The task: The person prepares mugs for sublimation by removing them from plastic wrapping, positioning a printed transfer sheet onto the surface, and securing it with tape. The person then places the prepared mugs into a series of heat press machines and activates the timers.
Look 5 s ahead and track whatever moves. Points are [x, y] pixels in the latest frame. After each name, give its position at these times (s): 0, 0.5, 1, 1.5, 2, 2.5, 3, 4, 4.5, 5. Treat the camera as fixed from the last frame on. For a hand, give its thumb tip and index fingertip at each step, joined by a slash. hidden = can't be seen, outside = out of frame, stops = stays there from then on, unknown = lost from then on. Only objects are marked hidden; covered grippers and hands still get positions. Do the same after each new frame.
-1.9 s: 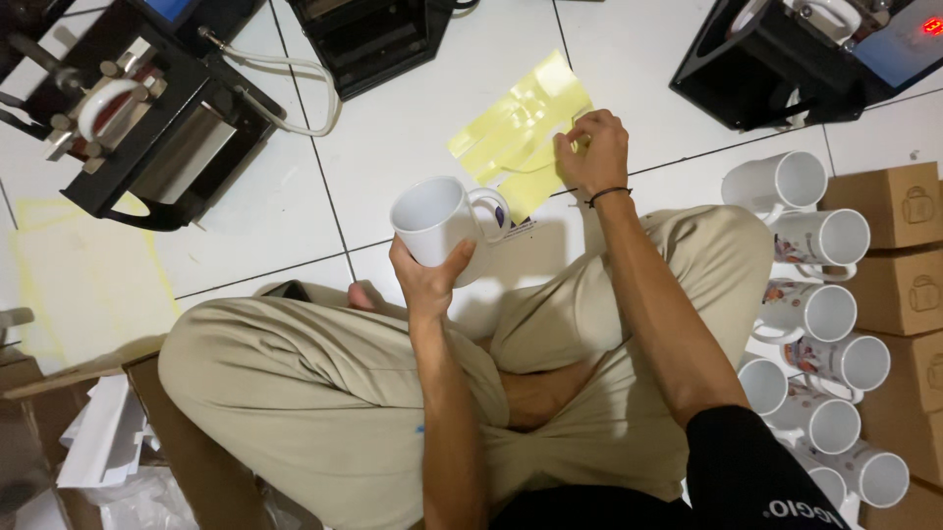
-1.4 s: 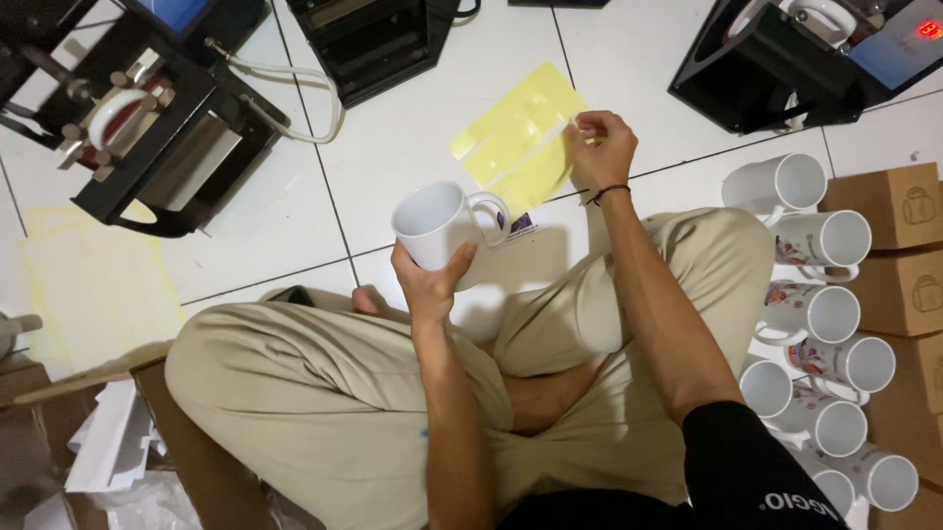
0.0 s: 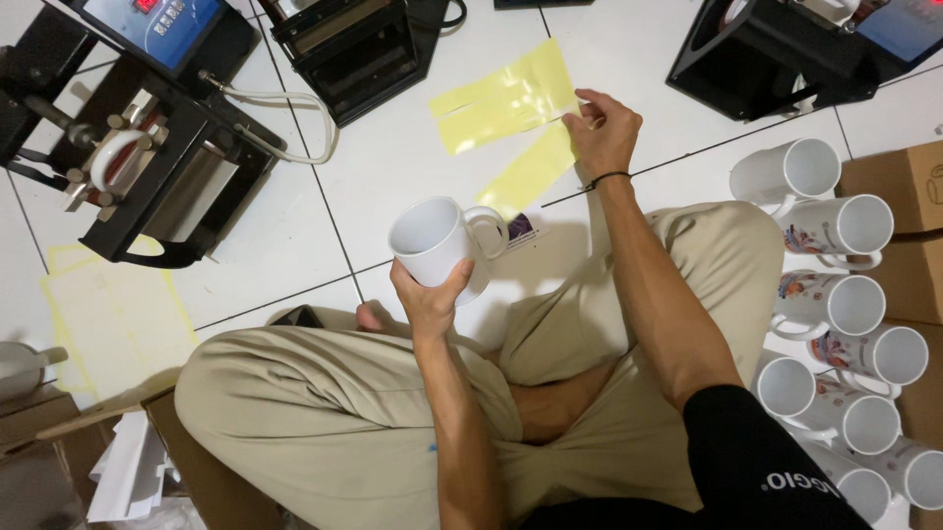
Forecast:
white mug with paper wrap: [438, 247] [437, 247] [437, 247] [437, 245] [434, 245] [411, 278] outside outside outside [574, 371]
bright yellow tape backing sheet: [511, 121] [510, 105] [521, 95] [517, 95] [511, 95] stops
small white tape strip: hidden hidden hidden hidden [553, 120] [537, 200] outside outside outside hidden
left hand: [469, 269]/[435, 246] [469, 269]/[434, 246] [469, 269]/[436, 248] [470, 268]/[434, 246] [476, 268]/[435, 244] [456, 287]/[419, 244] [285, 505]/[387, 510] outside outside [605, 432]/[550, 319]
right hand: [570, 124]/[575, 98] [567, 120]/[572, 96] [557, 125]/[564, 116] [567, 123]/[567, 123] [559, 134]/[563, 132] [536, 197]/[548, 194] outside outside outside/[520, 503] [640, 347]/[664, 366]

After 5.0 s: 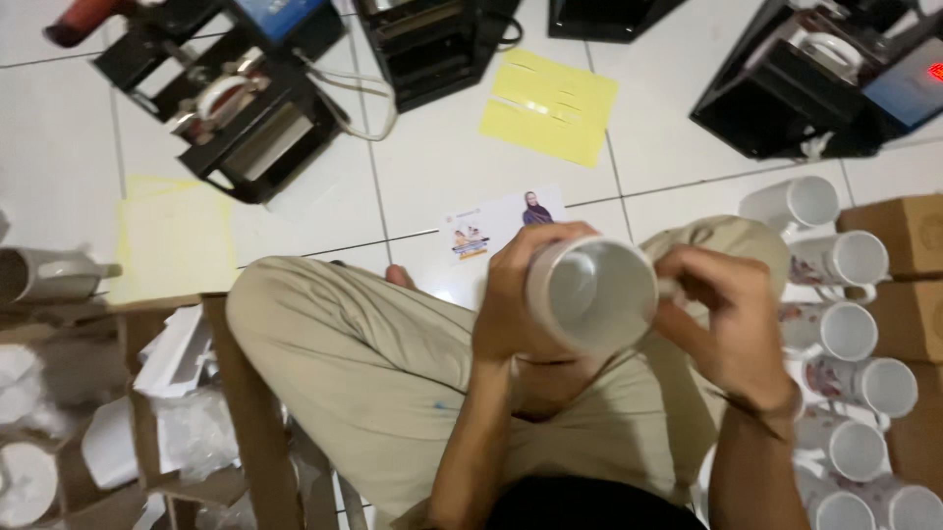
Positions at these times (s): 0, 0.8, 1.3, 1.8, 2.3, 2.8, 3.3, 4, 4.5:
white mug with paper wrap: [586, 294] [456, 173] [448, 140] stops
white ceramic mug: [15, 375] [15, 375] [15, 375] [26, 384] [77, 396] [447, 375] [489, 342] [532, 309] [517, 325]
clear plastic wrapper: [28, 399] [28, 399] [28, 399] [16, 400] [21, 407] [448, 380] [218, 482] [179, 456] [205, 455]
left hand: [607, 346]/[574, 243] [459, 251]/[388, 199] [201, 456]/[155, 435] outside outside [364, 445]/[373, 433] outside [199, 442]/[195, 436] [559, 401]/[486, 290]
right hand: [644, 288]/[663, 307] [484, 172]/[495, 180] [446, 125]/[468, 124] [56, 421]/[58, 438] outside [495, 303]/[492, 309] unknown

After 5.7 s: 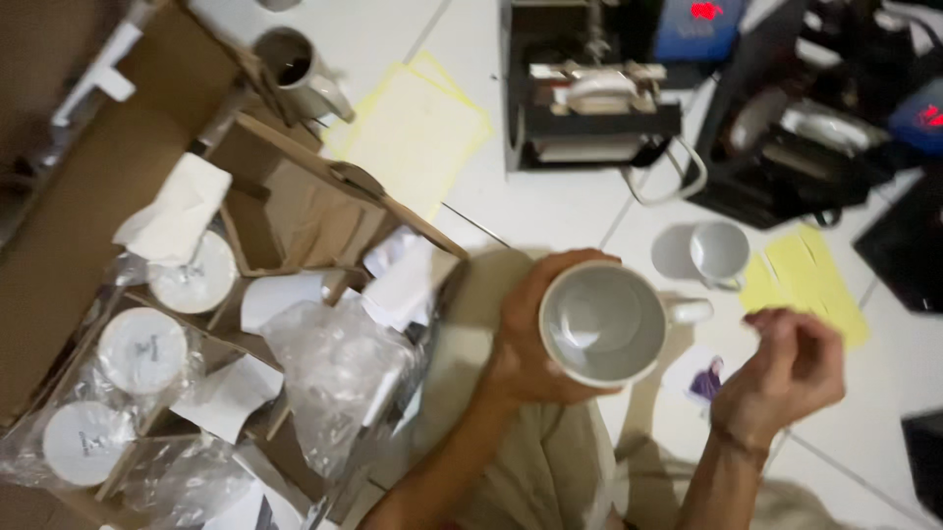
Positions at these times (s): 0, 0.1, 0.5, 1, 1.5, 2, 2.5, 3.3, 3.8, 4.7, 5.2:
white ceramic mug: [601, 324] [557, 320] [464, 330] [425, 280] [420, 256] [430, 262] [739, 327] [723, 336] [724, 331] [752, 431] [745, 424]
pale yellow sheet of tape strips: [413, 140] [413, 140] [413, 140] [413, 140] [385, 120] [698, 184] [779, 379] [774, 381] [763, 375] [778, 383] [778, 383]
printed transfer sheet: [690, 377] [690, 377] [690, 377] [690, 377] [690, 377] [690, 377] [690, 377] [690, 377] [690, 377] [690, 377] [665, 392]
left hand: [621, 392]/[589, 267] [592, 382]/[548, 262] [390, 255]/[421, 223] [483, 290]/[405, 278] [476, 272]/[423, 243] [504, 249]/[399, 246] [755, 383]/[720, 308] [738, 384]/[708, 312] [743, 379]/[710, 307] [742, 496]/[778, 415] [661, 408]/[688, 350]
right hand: [782, 317]/[780, 321] [719, 303]/[705, 295] [429, 140]/[414, 134] [415, 150]/[461, 94] [418, 97]/[440, 95] [767, 238]/[784, 232] [835, 392]/[851, 386] [765, 407]/[805, 408] [771, 419]/[806, 427] [758, 433]/[760, 457] [759, 446]/[768, 471]

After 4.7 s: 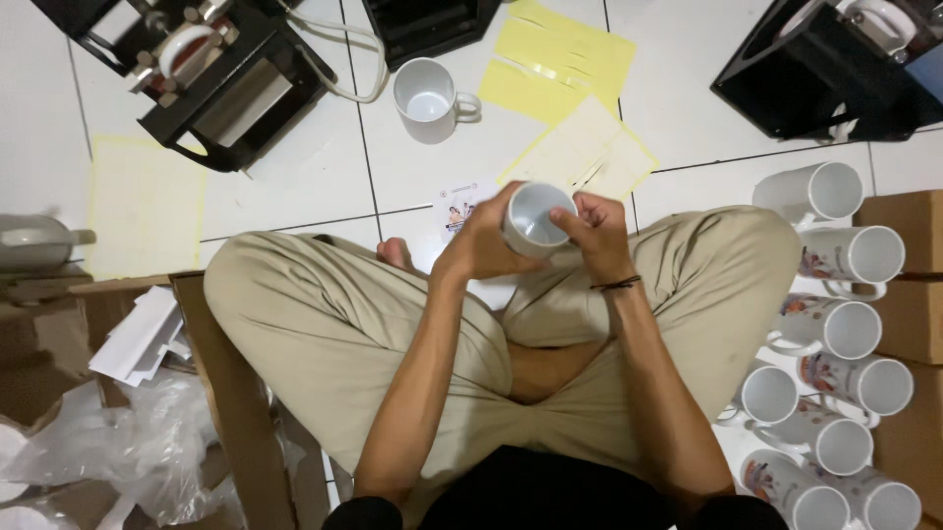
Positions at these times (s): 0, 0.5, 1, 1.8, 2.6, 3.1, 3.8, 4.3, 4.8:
white ceramic mug: [538, 221] [549, 217] [554, 212] [560, 215] [534, 206] [523, 216] [522, 217] [500, 213] [489, 218]
printed transfer sheet: [469, 211] [489, 242] [483, 204] [517, 182] [540, 229] [533, 232] [530, 232] [493, 223] [484, 230]
left hand: [547, 278]/[538, 193] [494, 257]/[477, 196] [480, 247]/[455, 197] [501, 214]/[512, 201] [540, 221]/[529, 200] [540, 217]/[529, 197] [537, 213]/[529, 218] [512, 223]/[490, 205] [499, 229]/[470, 211]
right hand: [555, 216]/[573, 233] [574, 224]/[590, 237] [565, 221]/[587, 235] [595, 217]/[611, 246] [577, 201]/[568, 204] [566, 209]/[558, 210] [569, 208]/[560, 212] [536, 239]/[564, 195] [521, 258]/[529, 219]

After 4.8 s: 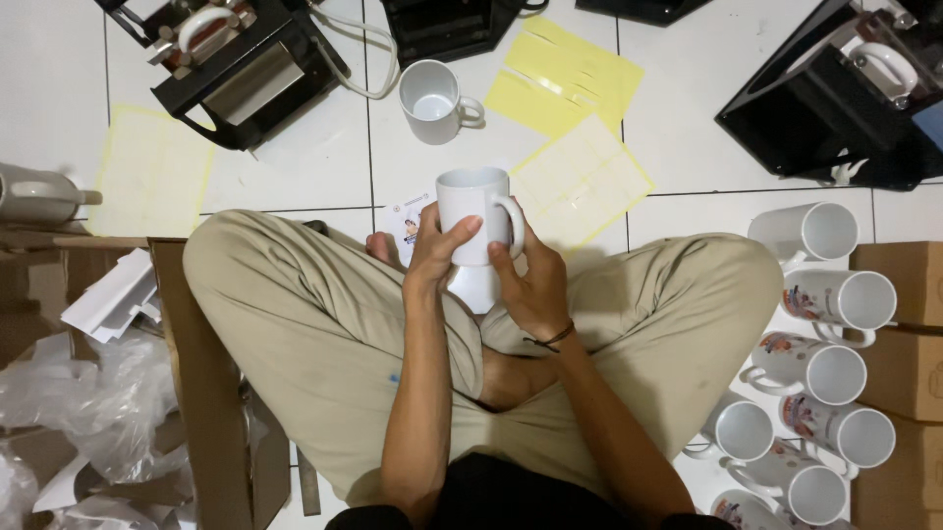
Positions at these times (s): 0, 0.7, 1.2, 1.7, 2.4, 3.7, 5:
white ceramic mug: [474, 215] [464, 232] [466, 234] [476, 234] [488, 229] [455, 196] [454, 202]
printed transfer sheet: [469, 227] [460, 245] [457, 246] [467, 247] [477, 236] [456, 211] [456, 215]
left hand: [484, 227]/[461, 209] [472, 253]/[467, 212] [474, 253]/[475, 216] [490, 267]/[489, 214] [503, 262]/[491, 209] [485, 226]/[460, 203] [492, 230]/[460, 207]
right hand: [498, 256]/[512, 219] [488, 278]/[507, 226] [481, 276]/[499, 235] [488, 281]/[509, 243] [470, 278]/[523, 234] [574, 210]/[596, 198] [579, 213]/[586, 211]

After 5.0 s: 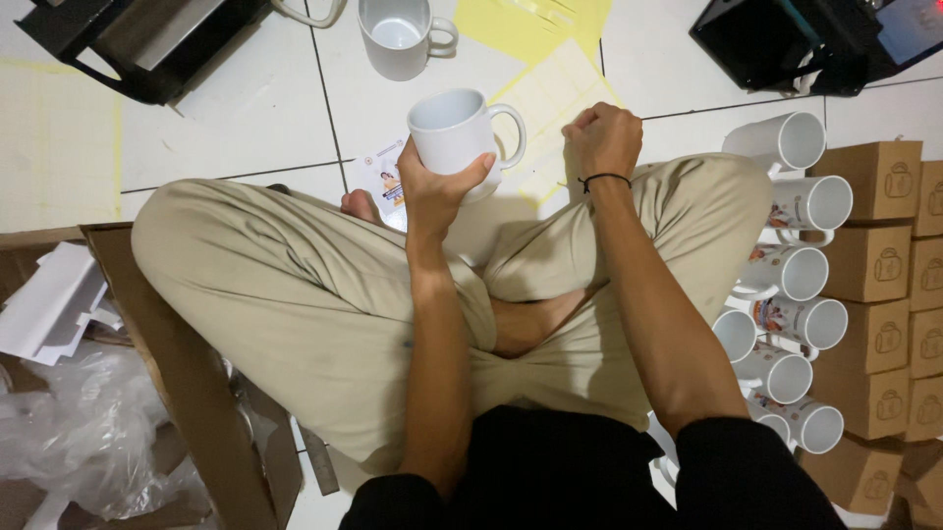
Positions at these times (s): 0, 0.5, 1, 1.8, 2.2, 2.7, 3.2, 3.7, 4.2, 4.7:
small white tape strip: [569, 135] [553, 139] [512, 163] [518, 141] [514, 141] [516, 143] [510, 140] [510, 148] hidden hidden
left hand: [501, 164]/[457, 142] [493, 161]/[453, 140] [497, 163]/[458, 138] [490, 163]/[457, 137] [487, 163]/[443, 135] [484, 169]/[441, 137] [488, 168]/[465, 135] [496, 181]/[457, 144] [478, 176]/[426, 141] [475, 186]/[410, 147]
right hand: [570, 140]/[578, 136] [563, 156]/[567, 146] [523, 178]/[537, 127] [507, 154]/[539, 109] [503, 154]/[542, 105] [500, 165]/[536, 114] [507, 154]/[534, 117] [507, 152]/[524, 130] [573, 139]/[585, 129] [551, 146]/[577, 129]

